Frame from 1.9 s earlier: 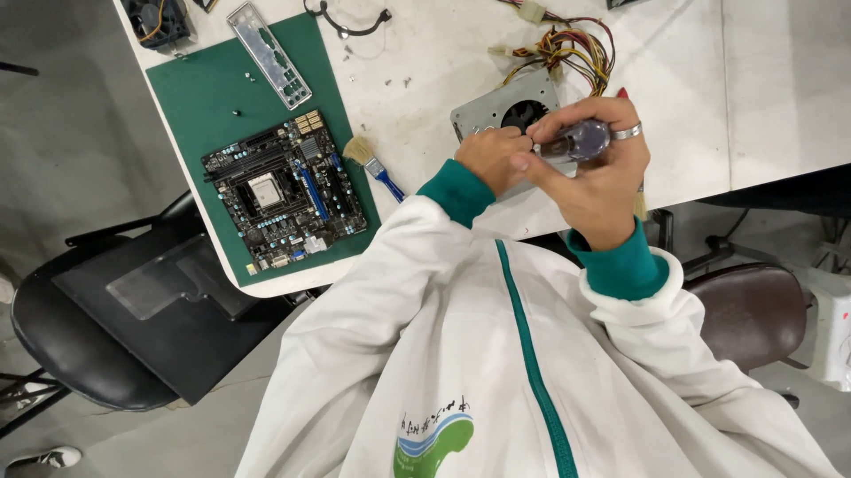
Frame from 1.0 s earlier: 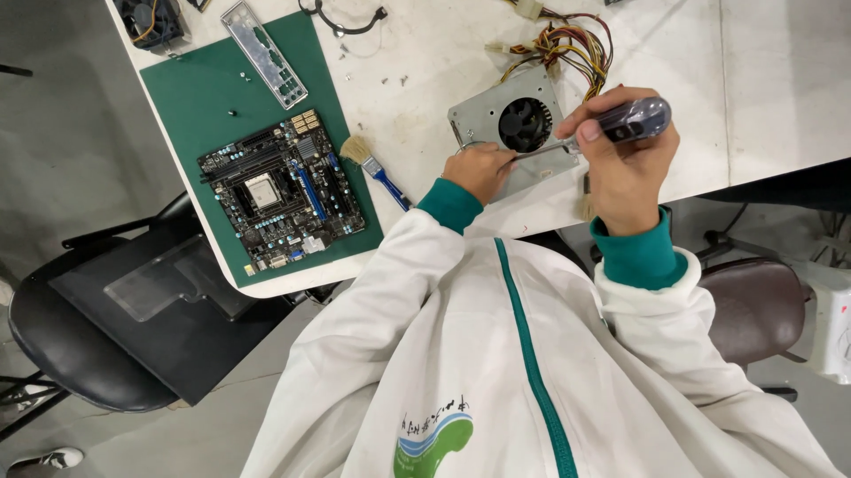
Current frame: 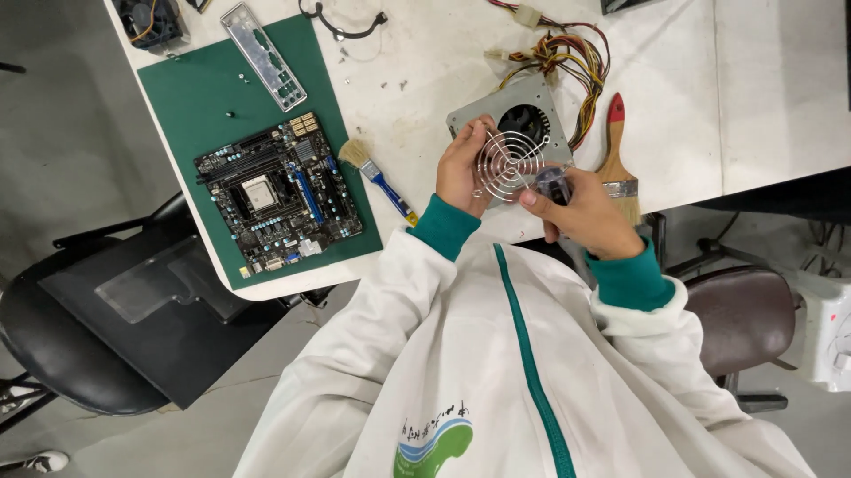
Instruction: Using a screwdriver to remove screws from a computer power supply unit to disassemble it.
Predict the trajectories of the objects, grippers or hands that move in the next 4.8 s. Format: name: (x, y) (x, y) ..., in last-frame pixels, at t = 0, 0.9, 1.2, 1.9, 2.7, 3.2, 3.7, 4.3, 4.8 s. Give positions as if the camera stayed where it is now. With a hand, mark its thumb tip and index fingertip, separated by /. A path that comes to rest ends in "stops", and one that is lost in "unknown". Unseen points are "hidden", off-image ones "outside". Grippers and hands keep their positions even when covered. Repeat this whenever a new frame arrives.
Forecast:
clear and black handled screwdriver: (558, 199) (695, 165) (694, 136) (716, 99) (671, 83) (656, 84) (779, 141) (710, 100) (710, 91)
grey power supply unit with cables: (511, 135) (511, 135) (511, 135) (511, 135) (529, 163) (526, 174) (532, 165) (526, 169) (525, 169)
round wire fan grille: (509, 165) (661, 128) (668, 106) (614, 52) stops
left hand: (479, 124)/(493, 126) (439, 197)/(438, 204) (428, 203)/(426, 200) (423, 145)/(424, 132) (498, 159)/(466, 161) (492, 172)/(462, 149) (514, 162)/(515, 143) (586, 130)/(581, 118) (581, 134)/(579, 120)
right hand: (522, 191)/(526, 180) (662, 133)/(669, 138) (664, 105)/(670, 112) (692, 71)/(715, 53) (654, 149)/(673, 126) (655, 89)/(665, 69) outside/(829, 110) (696, 81)/(682, 100) (697, 69)/(683, 94)

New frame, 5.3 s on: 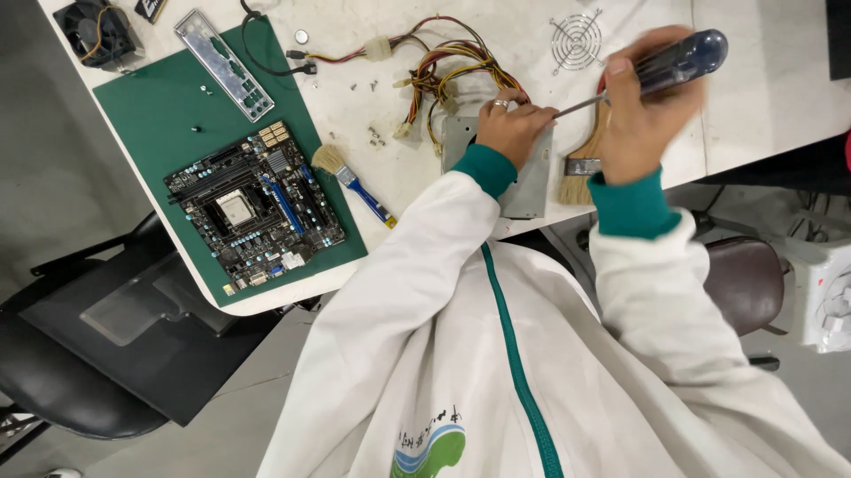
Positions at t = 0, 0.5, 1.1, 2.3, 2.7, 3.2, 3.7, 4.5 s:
clear and black handled screwdriver: (645, 77) (626, 132) (654, 108) (649, 91) (650, 86) (676, 44) (694, 150) (645, 210)
left hand: (551, 122)/(551, 115) (554, 128)/(556, 112) (570, 125)/(588, 93) (583, 124)/(575, 96) (546, 123)/(548, 116) (544, 112)/(544, 115) (519, 196)/(521, 200) (537, 212)/(535, 204)
right hand: (625, 58)/(641, 55) (608, 174)/(617, 145) (636, 70)/(653, 70) (596, 86)/(692, 20) (621, 61)/(639, 54) (646, 37)/(677, 5) (666, 133)/(675, 136) (625, 174)/(628, 190)

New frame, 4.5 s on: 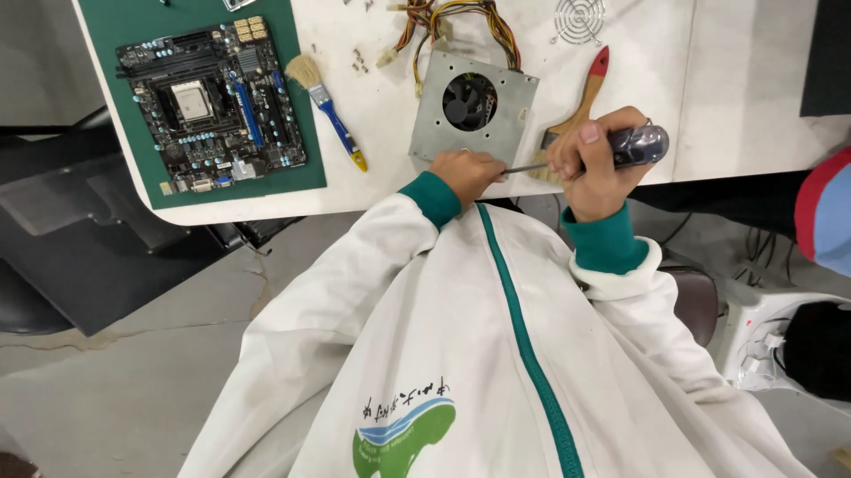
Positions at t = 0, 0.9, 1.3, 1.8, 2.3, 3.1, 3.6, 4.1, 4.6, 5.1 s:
clear and black handled screwdriver: (601, 153) (584, 180) (556, 199) (583, 177) (568, 198) (574, 214) (551, 204) (546, 207) (544, 198) (559, 213)
left hand: (503, 175)/(504, 168) (506, 178)/(514, 172) (502, 183)/(505, 175) (502, 179)/(501, 170) (503, 181)/(500, 173) (495, 179)/(513, 167) (514, 184)/(512, 181) (528, 199)/(518, 169) (522, 183)/(516, 172) (520, 184)/(510, 178)
right hand: (591, 119)/(591, 139) (563, 156)/(577, 165) (532, 221)/(539, 221) (549, 150)/(569, 142) (537, 174)/(556, 184) (550, 179)/(568, 198) (507, 225)/(518, 182) (497, 211)/(552, 155) (499, 209)/(549, 158) (509, 202)/(557, 162)

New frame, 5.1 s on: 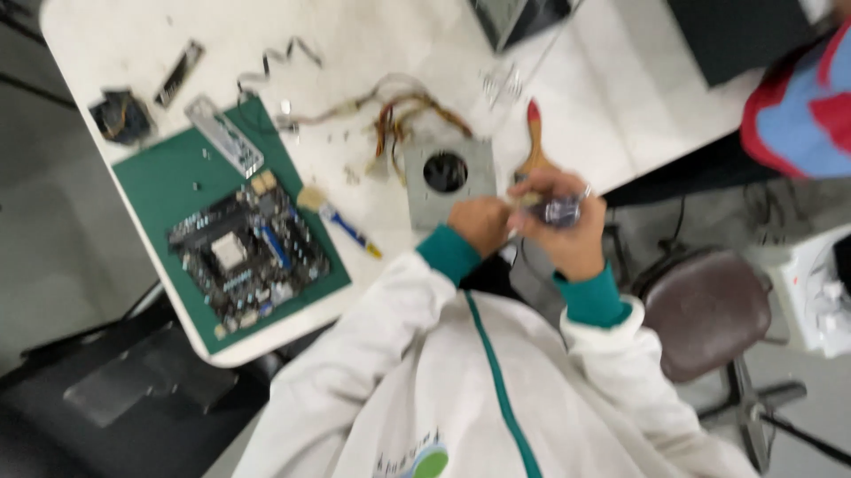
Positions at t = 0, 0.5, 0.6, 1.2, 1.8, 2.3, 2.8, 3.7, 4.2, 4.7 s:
clear and black handled screwdriver: (548, 212) (542, 214) (547, 209) (544, 202) (572, 193) (611, 195) (614, 196) (641, 195) (653, 205) (600, 204)
left hand: (513, 219)/(504, 218) (515, 221)/(508, 215) (511, 221)/(508, 217) (494, 224)/(496, 212) (497, 222)/(495, 218) (492, 220)/(494, 223) (494, 215)/(493, 223) (508, 216)/(490, 221) (497, 213)/(486, 218) (421, 242)/(424, 248)
right hand: (506, 219)/(529, 178) (502, 219)/(523, 187) (507, 224)/(530, 185) (552, 206)/(551, 174) (593, 195)/(599, 166) (648, 196)/(653, 174) (651, 197)/(656, 174) (686, 196)/(692, 175) (698, 207)/(700, 186) (645, 205)/(665, 185)

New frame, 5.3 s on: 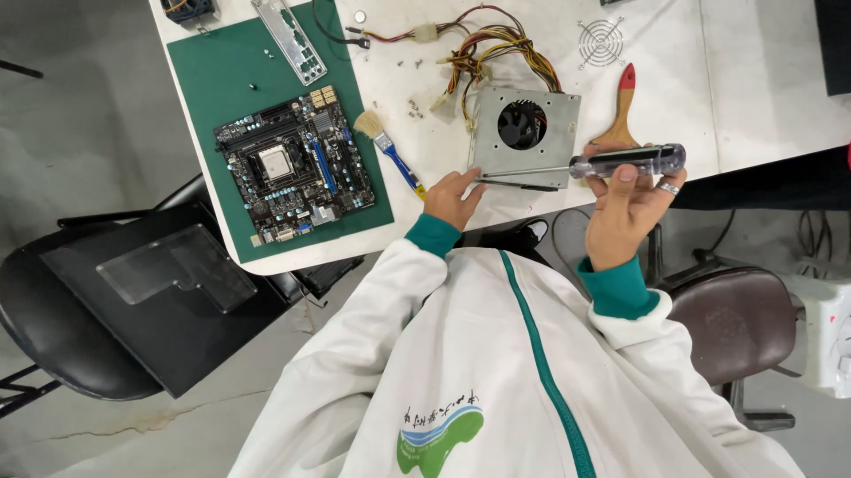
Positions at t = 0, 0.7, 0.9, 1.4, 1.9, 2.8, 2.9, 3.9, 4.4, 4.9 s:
clear and black handled screwdriver: (598, 166) (581, 168) (561, 177) (519, 139) (539, 156) (535, 152) (531, 163) (522, 174) (525, 160) (543, 159)
left hand: (481, 184)/(478, 170) (487, 181)/(485, 172) (486, 181)/(485, 174) (489, 179)/(488, 156) (494, 180)/(494, 158) (494, 179)/(491, 170) (496, 179)/(484, 179) (483, 173)/(474, 174) (489, 168)/(484, 168) (487, 174)/(478, 174)
right hand: (631, 167)/(653, 149) (599, 173)/(618, 150) (570, 184)/(594, 159) (501, 157)/(519, 117) (499, 137)/(523, 148) (521, 192)/(507, 162) (528, 204)/(509, 176) (508, 213)/(495, 142) (510, 206)/(501, 124) (516, 195)/(520, 158)

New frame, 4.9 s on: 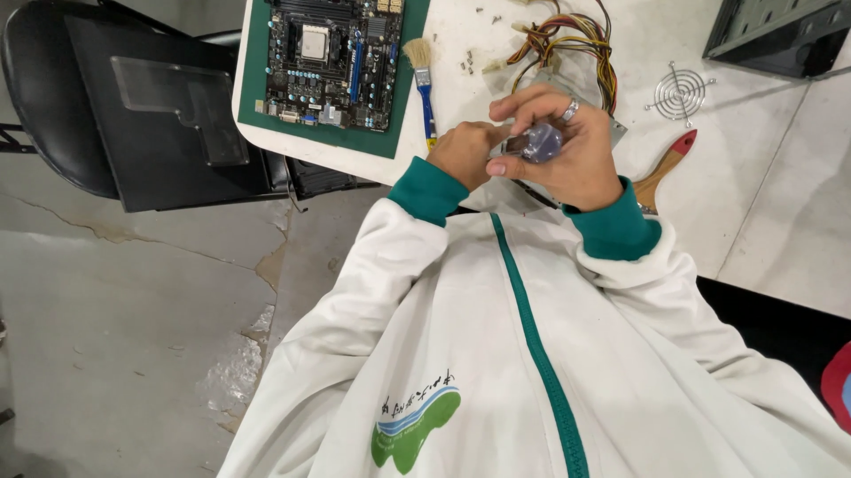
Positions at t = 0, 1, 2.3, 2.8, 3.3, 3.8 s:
clear and black handled screwdriver: (532, 145) (512, 141) (536, 137) (642, 109) (693, 86) (706, 33)
left hand: (497, 156)/(489, 152) (497, 156)/(497, 141) (503, 158)/(491, 139) (498, 161)/(498, 155) (516, 136)/(510, 140) (515, 106)/(518, 90)
right hand: (489, 166)/(512, 133) (482, 170)/(505, 105) (488, 151)/(510, 110) (631, 75)/(645, 81) (727, 34)/(719, 54) outside/(720, 12)

